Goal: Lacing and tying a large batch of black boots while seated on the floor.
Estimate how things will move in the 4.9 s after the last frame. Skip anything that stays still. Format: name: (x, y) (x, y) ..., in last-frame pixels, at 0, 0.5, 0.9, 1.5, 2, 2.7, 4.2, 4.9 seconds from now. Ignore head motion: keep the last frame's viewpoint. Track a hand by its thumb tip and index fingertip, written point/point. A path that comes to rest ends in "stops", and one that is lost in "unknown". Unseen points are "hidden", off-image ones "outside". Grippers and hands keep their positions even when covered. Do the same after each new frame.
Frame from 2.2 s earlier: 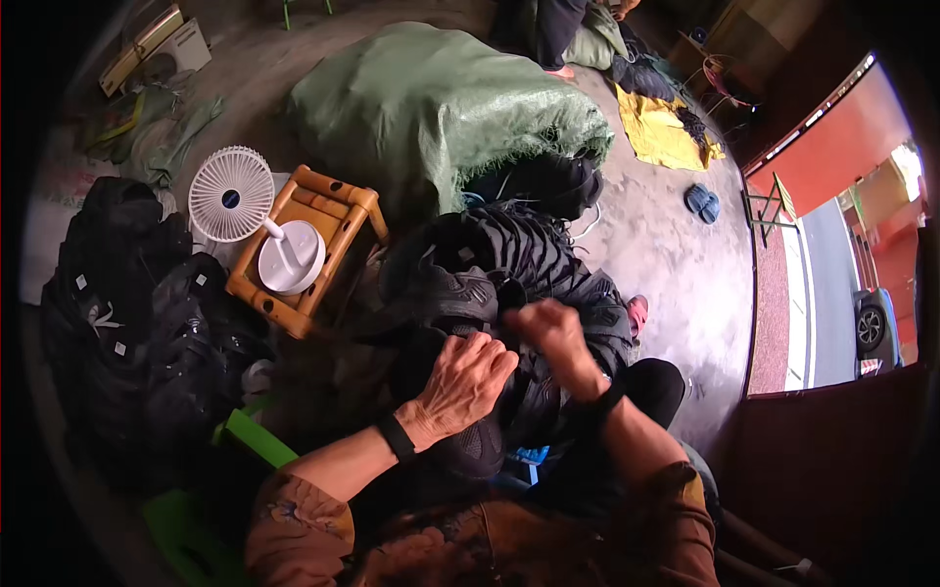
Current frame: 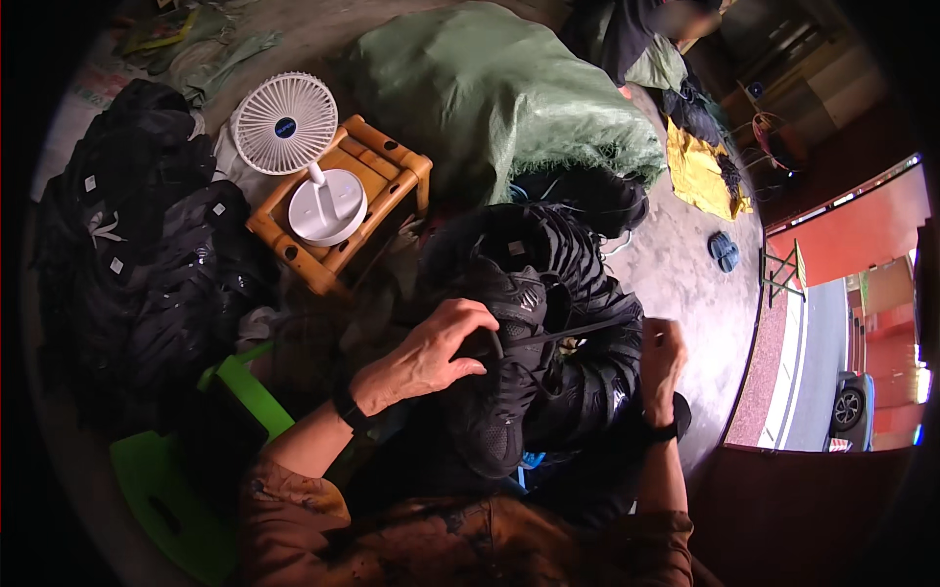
black laced shoe upper: (496, 367) (477, 362) (485, 301) (455, 278) (438, 282) (577, 261) hidden hidden
bundle of laced black shoe uppers: (573, 316) (573, 316) (573, 316) (571, 341) (564, 326) (592, 337) (578, 327) (548, 295)
left hand: (478, 368)/(488, 323) (412, 301)/(414, 266) (492, 267)/(502, 236) (492, 304)/(486, 272) (519, 352)/(491, 355) (638, 370)/(624, 341) (593, 248)/(585, 252) (504, 264)/(491, 246)
right hand: (637, 323)/(639, 313) (518, 438)/(499, 439) (454, 350)/(439, 355) (560, 413)/(623, 391) (586, 421)/(623, 382) (630, 396)/(613, 389) (611, 407)/(619, 404) (584, 397)/(621, 376)

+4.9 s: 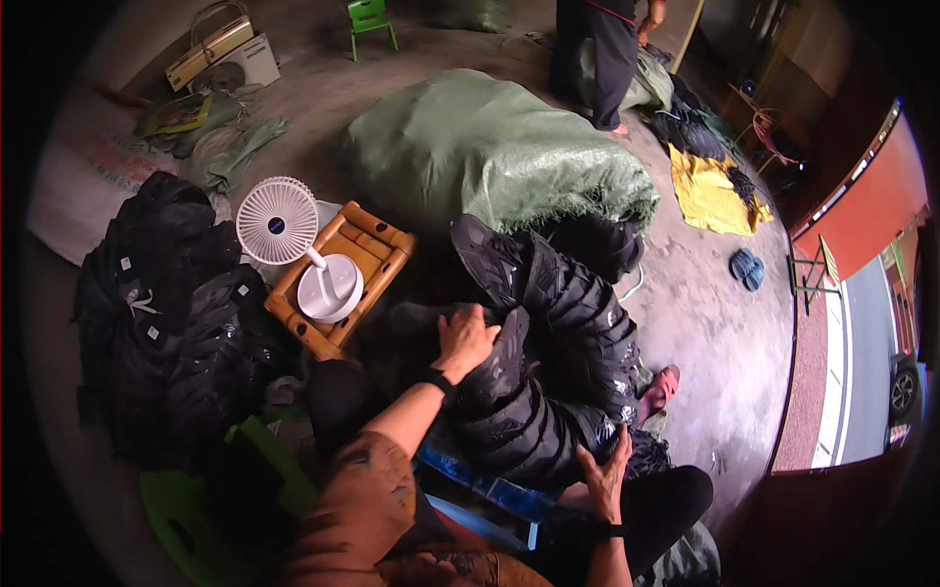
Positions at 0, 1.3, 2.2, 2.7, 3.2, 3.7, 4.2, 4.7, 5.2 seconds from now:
bundle of laced black shoe uppers: (540, 352) (537, 372) (543, 356) (543, 353) (532, 377) (541, 377) (563, 384) (533, 382) (524, 368)
left hand: (491, 327)/(479, 310) (411, 368)/(414, 372) (416, 334)/(433, 330) (424, 324)/(436, 319) (394, 335)/(371, 325) (459, 330)/(433, 290) (446, 302)/(446, 270) (435, 329)/(428, 323) (426, 339)/(405, 353)
right hand: (584, 451)/(627, 425) (601, 448)/(641, 428) (589, 444)/(643, 426) (588, 442)/(641, 423) (609, 439)/(655, 419) (575, 437)/(626, 416) (570, 438)/(622, 416) (586, 442)/(633, 420) (592, 447)/(632, 414)

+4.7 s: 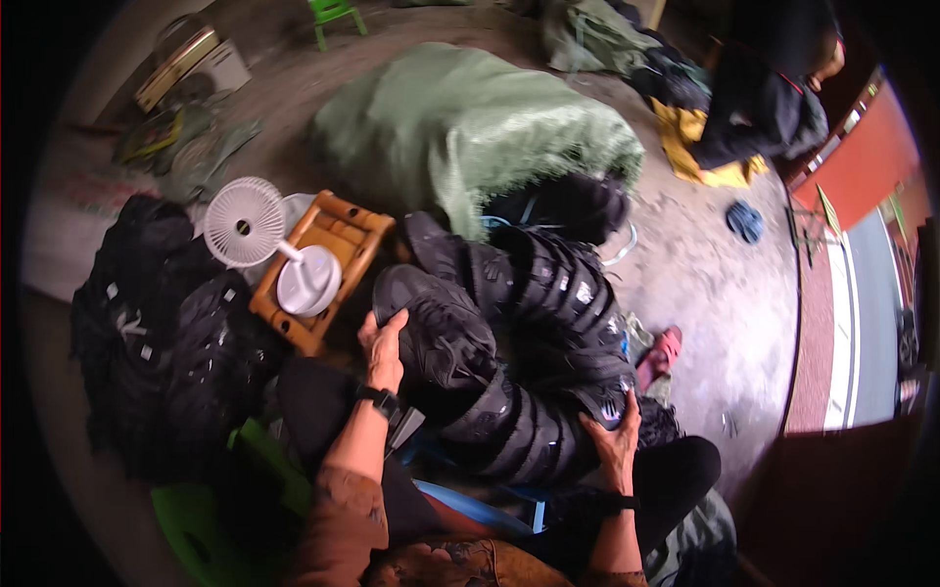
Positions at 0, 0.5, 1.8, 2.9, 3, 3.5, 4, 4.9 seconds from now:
bundle of laced black shoe uppers: (514, 360) (518, 340) (496, 343) (701, 305) (737, 338) (778, 479) (732, 499) (744, 484)
left hand: (407, 314)/(401, 308) (404, 323)/(387, 340) (411, 320)/(418, 324) (726, 73)/(725, 86) (837, 167)/(826, 169) (786, 410)/(781, 389) (681, 396)/(675, 380) (463, 344)/(474, 336)
right hand: (579, 417)/(628, 389) (584, 424)/(625, 384) (563, 430)/(594, 406) (780, 502)/(812, 459) (778, 509)/(809, 485) (763, 548)/(794, 558) (706, 546)/(731, 553) (615, 557)/(628, 551)

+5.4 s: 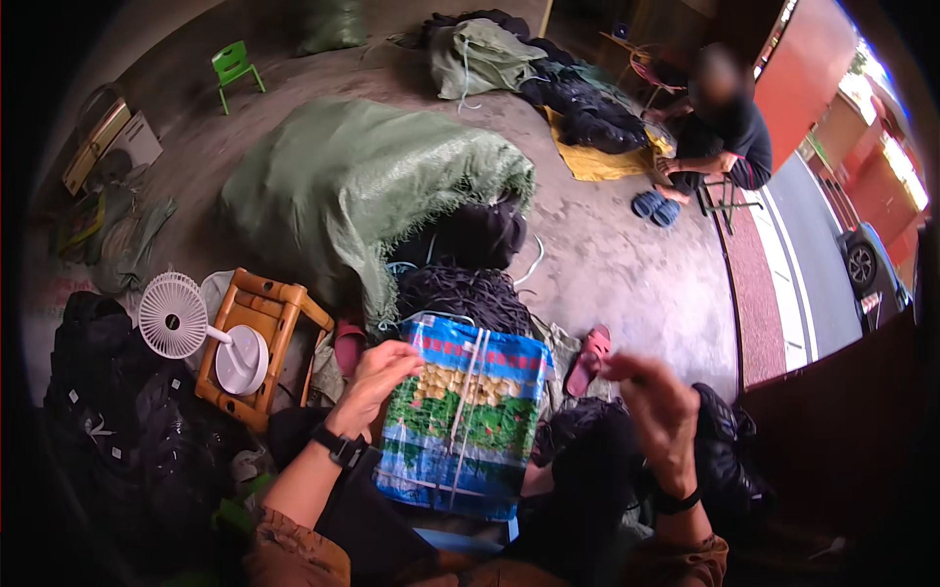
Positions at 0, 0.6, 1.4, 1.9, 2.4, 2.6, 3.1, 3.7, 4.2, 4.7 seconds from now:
bundle of unlaced black shoe uppers: (477, 235) (486, 233) (449, 223) (442, 341) (448, 359) (446, 367) (445, 427) (443, 450) stops
white lace: hidden hidden (489, 218) (539, 369) (451, 345) (454, 349) (487, 456) (475, 476) (490, 459) (489, 456)
left hand: (415, 357)/(419, 352) (526, 258)/(500, 211) (433, 179)/(434, 161) (393, 295)/(419, 228) (474, 375)/(465, 334) (424, 442)/(410, 413) (473, 454)/(467, 425) (452, 492)/(466, 465) (478, 461)/(473, 458) (475, 466)/(482, 458)
right hand: (622, 386)/(617, 362) (582, 465)/(587, 439) (595, 465)/(598, 436) (597, 455)/(605, 430) (511, 429)/(520, 384) (515, 416)/(514, 384) (453, 515)/(479, 515) (479, 483)/(491, 457) (499, 463)/(496, 466) (522, 454)/(512, 445)

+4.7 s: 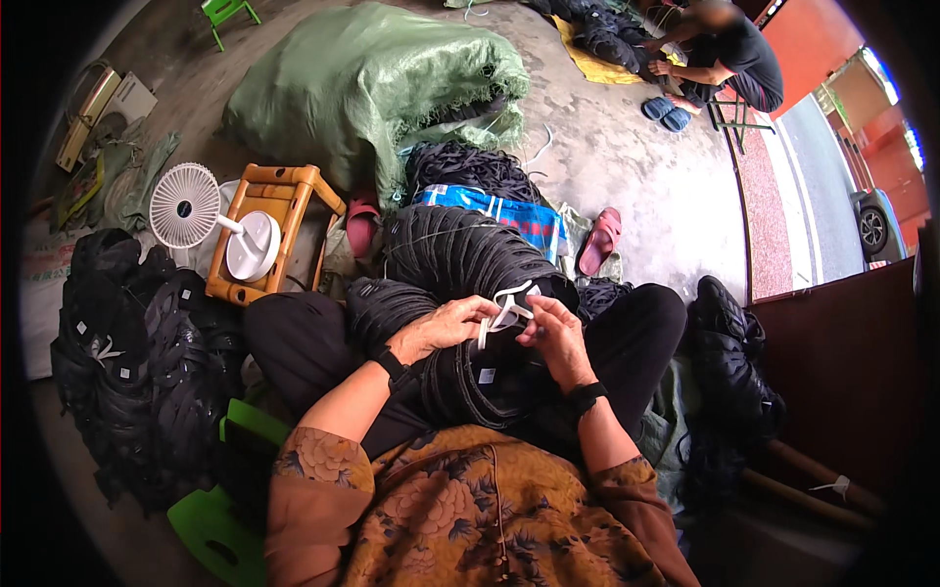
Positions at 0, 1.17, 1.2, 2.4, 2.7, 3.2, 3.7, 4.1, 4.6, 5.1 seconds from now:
white lace: (502, 313) (495, 313) (494, 313) (517, 302) (581, 268) (590, 254) (587, 288) (585, 226) (433, 298) (473, 237)
left hand: (488, 324)/(495, 317) (484, 325)/(497, 297) (483, 324)/(497, 293) (475, 310)/(485, 307) (484, 319)/(493, 314) (482, 342)/(498, 320) (496, 336)/(496, 328) (496, 332)/(500, 338) (402, 180)/(466, 190) (467, 144)/(502, 107)
right hand: (537, 308)/(526, 300) (506, 299)/(502, 294) (501, 303)/(498, 298) (615, 207)/(595, 210) (707, 163)/(686, 158) (710, 136)/(692, 132) (765, 149)/(751, 138) (741, 82)/(706, 63) (656, 55)/(601, 55) (489, 144)/(455, 160)

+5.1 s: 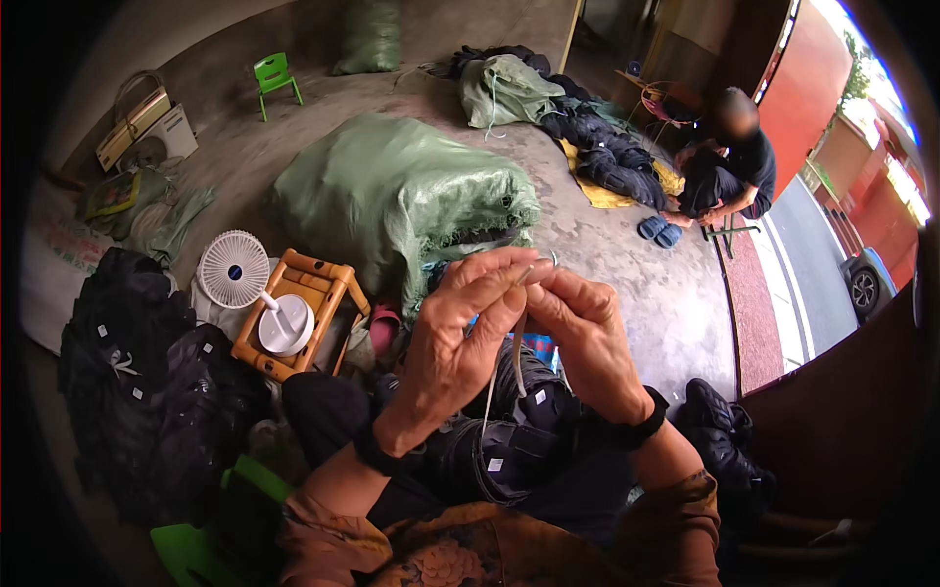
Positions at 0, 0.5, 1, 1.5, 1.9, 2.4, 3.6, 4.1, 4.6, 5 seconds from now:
bundle of unlaced black shoe uppers: (492, 433) (492, 433) (475, 407) (484, 404) (474, 410) stops
white lace: (517, 345) (539, 383) (616, 413) (632, 415) (616, 381) (552, 432) (536, 425) (539, 421) (521, 428) (510, 433)
left hand: (522, 294)/(539, 270) (501, 374)/(508, 351) (458, 447)/(474, 418) (500, 441)/(516, 408) (525, 419)/(541, 398) (528, 420)/(522, 418) (515, 418)/(528, 407) (509, 414)/(519, 401) (511, 406)/(518, 401) (506, 417)/(510, 411)
right hand: (530, 291)/(507, 296) (609, 276)/(588, 281) (733, 355)/(727, 360) (743, 369)/(736, 371) (701, 322)/(684, 321) (599, 414)/(587, 416) (610, 407)/(595, 408) (606, 404)/(589, 408) (524, 449)/(510, 455) (512, 447)/(499, 451)

